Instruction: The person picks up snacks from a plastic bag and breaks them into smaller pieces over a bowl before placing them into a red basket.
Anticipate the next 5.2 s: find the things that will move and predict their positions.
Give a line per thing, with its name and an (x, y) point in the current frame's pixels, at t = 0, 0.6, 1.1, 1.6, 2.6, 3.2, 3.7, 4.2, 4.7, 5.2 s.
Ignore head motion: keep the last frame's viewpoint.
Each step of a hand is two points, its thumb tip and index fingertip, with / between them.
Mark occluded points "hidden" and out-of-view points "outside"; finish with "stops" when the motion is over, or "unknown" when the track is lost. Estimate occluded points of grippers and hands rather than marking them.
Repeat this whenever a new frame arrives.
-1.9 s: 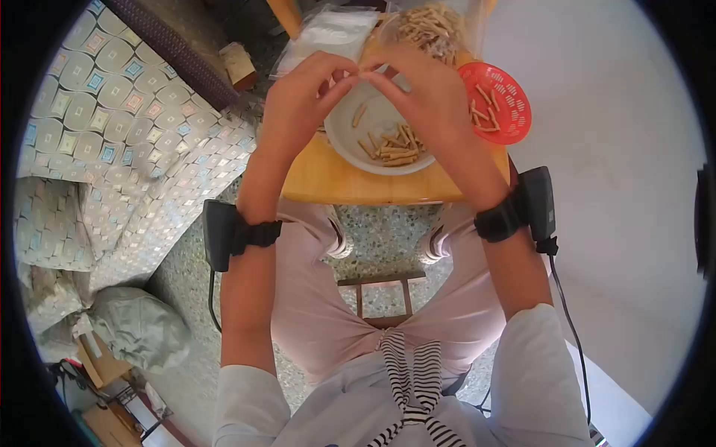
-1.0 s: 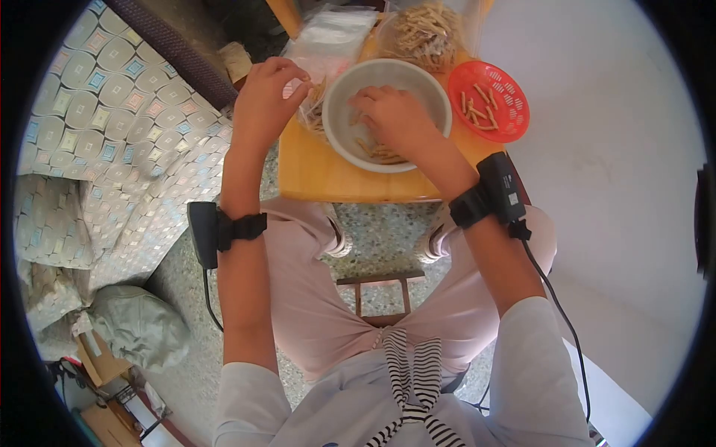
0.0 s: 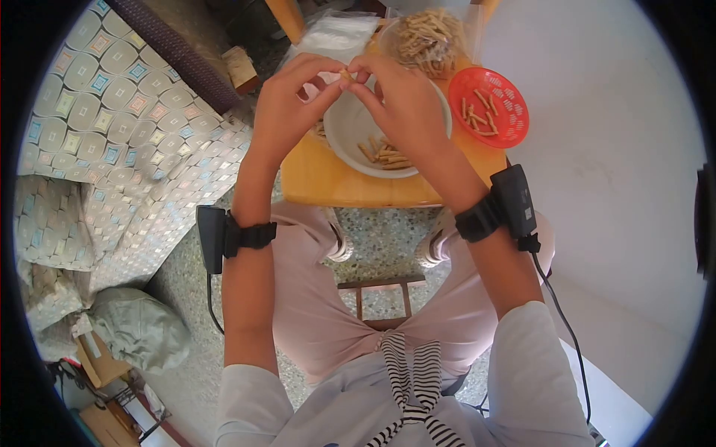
tan snack stick: (346, 76) (371, 70) (367, 81) (333, 68) hidden hidden hidden hidden hidden hidden
tan snack stick: hidden hidden hidden hidden hidden (389, 98) (375, 89) (381, 68) (372, 66) hidden
left hand: (344, 87)/(342, 73) (358, 81)/(357, 66) (360, 90)/(359, 71) (328, 78)/(327, 65) (326, 86)/(331, 68) (366, 109)/(370, 92) (368, 97)/(374, 76) (368, 84)/(369, 69) (357, 76)/(357, 65) (304, 77)/(302, 71)
right hand: (350, 90)/(355, 76) (380, 79)/(382, 68) (367, 94)/(372, 81) (370, 120)/(372, 111) (386, 128)/(380, 113) (387, 112)/(393, 108) (383, 96)/(380, 83) (393, 80)/(398, 72) (385, 87)/(390, 77) (378, 142)/(379, 133)

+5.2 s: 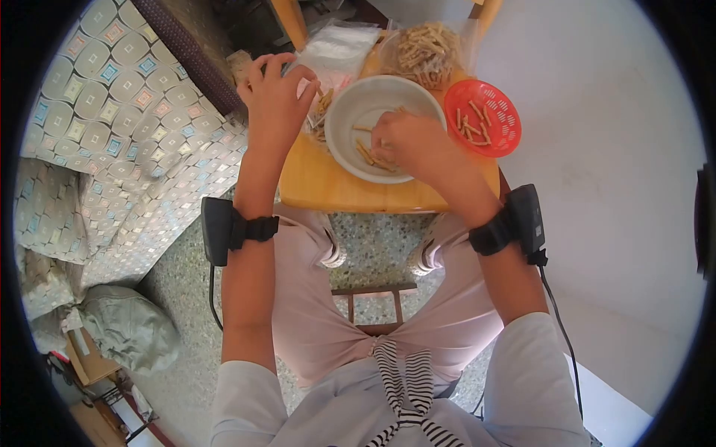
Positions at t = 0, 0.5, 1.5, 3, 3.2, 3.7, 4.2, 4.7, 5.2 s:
tan snack stick: hidden hidden (387, 82) (323, 75) hidden hidden hidden hidden hidden
tan snack stick: hidden hidden hidden hidden hidden hidden (377, 105) (386, 92) (386, 81)
left hand: (308, 84)/(306, 77) (330, 78)/(323, 74) (388, 102)/(383, 87) (312, 72)/(309, 65) (308, 89)/(304, 83) (313, 91)/(323, 74) (361, 106)/(362, 90) (379, 106)/(383, 92) (371, 91)/(369, 78)
right hand: (376, 149)/(378, 140) (381, 163)/(382, 151) (393, 90)/(385, 73) (379, 122)/(379, 104) (402, 118)/(405, 105) (399, 126)/(401, 123) (381, 112)/(388, 107) (386, 102)/(394, 95) (398, 91)/(403, 84)

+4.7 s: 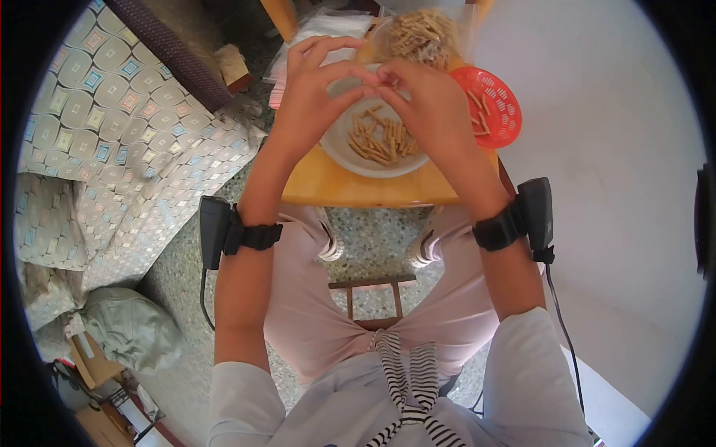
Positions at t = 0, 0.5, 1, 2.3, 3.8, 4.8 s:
tan snack stick: (377, 82) (377, 70) (363, 76) hidden hidden hidden
tan snack stick: hidden hidden hidden hidden (361, 106) (364, 84)
left hand: (370, 97)/(373, 82) (361, 81)/(359, 68) (363, 86)/(361, 70) (290, 70)/(288, 61) (355, 116)/(356, 96) (354, 95)/(353, 78)
right hand: (377, 93)/(386, 84) (389, 81)/(395, 73) (370, 86)/(370, 74) (371, 141)/(367, 116) (372, 112)/(377, 108) (370, 91)/(372, 79)

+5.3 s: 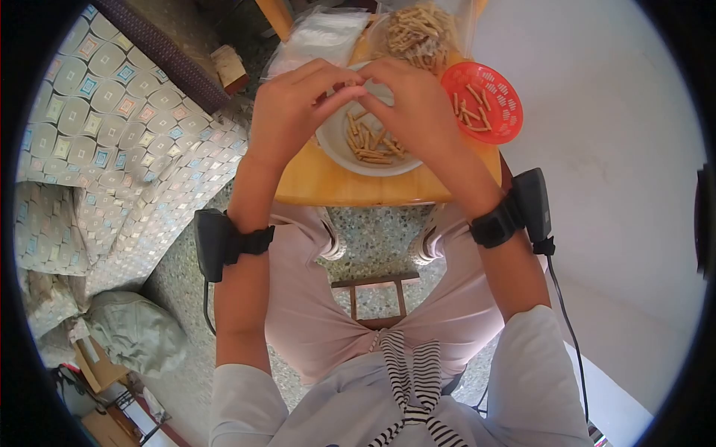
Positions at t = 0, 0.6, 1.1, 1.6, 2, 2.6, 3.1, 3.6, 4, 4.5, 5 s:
tan snack stick: hidden hidden (362, 110) (355, 70) (365, 77) (356, 66) hidden hidden hidden hidden hidden
left hand: (356, 96)/(351, 80) (302, 78)/(304, 60) (344, 109)/(344, 78) (344, 82)/(342, 70) (354, 85)/(354, 74) (344, 76)/(343, 63) (302, 76)/(297, 71) (318, 77)/(323, 57) (356, 98)/(359, 79) (348, 81)/(344, 74) (344, 88)/(345, 74)
right hand: (358, 96)/(358, 79) (373, 148)/(370, 133) (368, 105)/(365, 98) (370, 78)/(374, 70) (357, 89)/(368, 82) (357, 75)/(364, 66) (371, 140)/(369, 122) (371, 130)/(371, 125) (356, 91)/(354, 80) (367, 81)/(368, 69) (370, 77)/(373, 65)

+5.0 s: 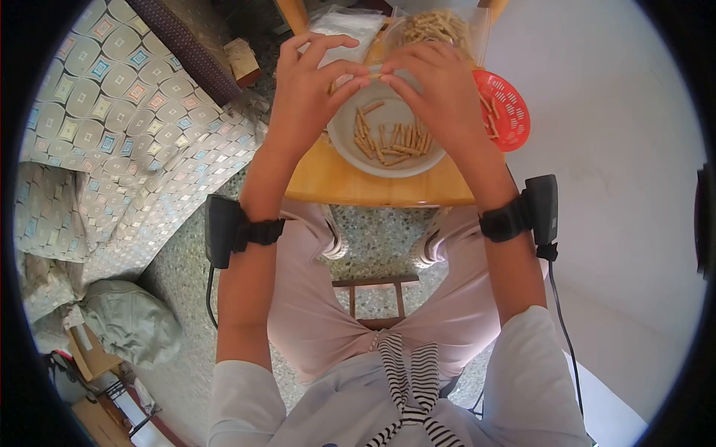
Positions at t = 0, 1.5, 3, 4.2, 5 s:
tan snack stick: (375, 76) (376, 77) (328, 79) hidden hidden
tan snack stick: hidden hidden hidden (364, 86) (382, 71)
left hand: (360, 88)/(362, 74) (371, 87)/(370, 76) (322, 88)/(304, 90) (374, 93)/(381, 81) (375, 82)/(380, 66)
right hand: (387, 78)/(390, 68) (375, 92)/(377, 78) (378, 156)/(373, 145) (370, 95)/(368, 81) (382, 86)/(385, 77)

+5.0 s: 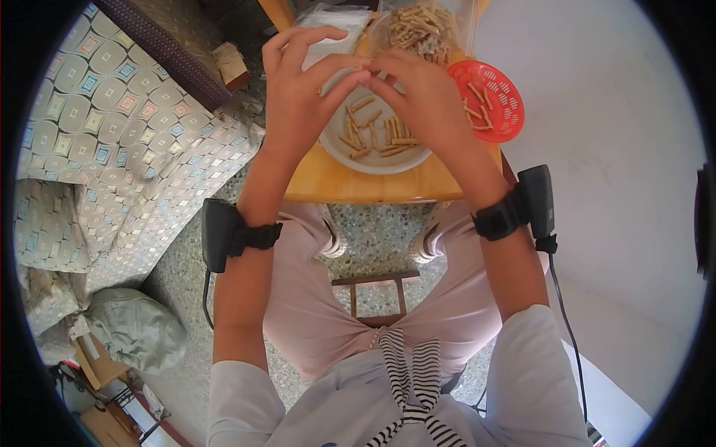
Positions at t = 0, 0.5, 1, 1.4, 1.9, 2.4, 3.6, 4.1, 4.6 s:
tan snack stick: (365, 67) (348, 73) (364, 61) (351, 63) (360, 70) hidden hidden hidden hidden
tan snack stick: hidden hidden hidden hidden hidden hidden (362, 74) (349, 65) (366, 53)
left hand: (358, 78)/(362, 62) (342, 84)/(352, 68) (358, 82)/(357, 66) (338, 70)/(337, 59) (357, 81)/(355, 68) (308, 87)/(301, 79) (352, 86)/(355, 70) (332, 72)/(349, 56) (351, 78)/(366, 62)
right hand: (366, 82)/(369, 73) (354, 82)/(359, 69) (373, 65)/(377, 53) (355, 108)/(357, 82) (354, 91)/(358, 83) (390, 147)/(387, 130) (362, 84)/(355, 65) (350, 94)/(346, 80) (362, 79)/(377, 57)

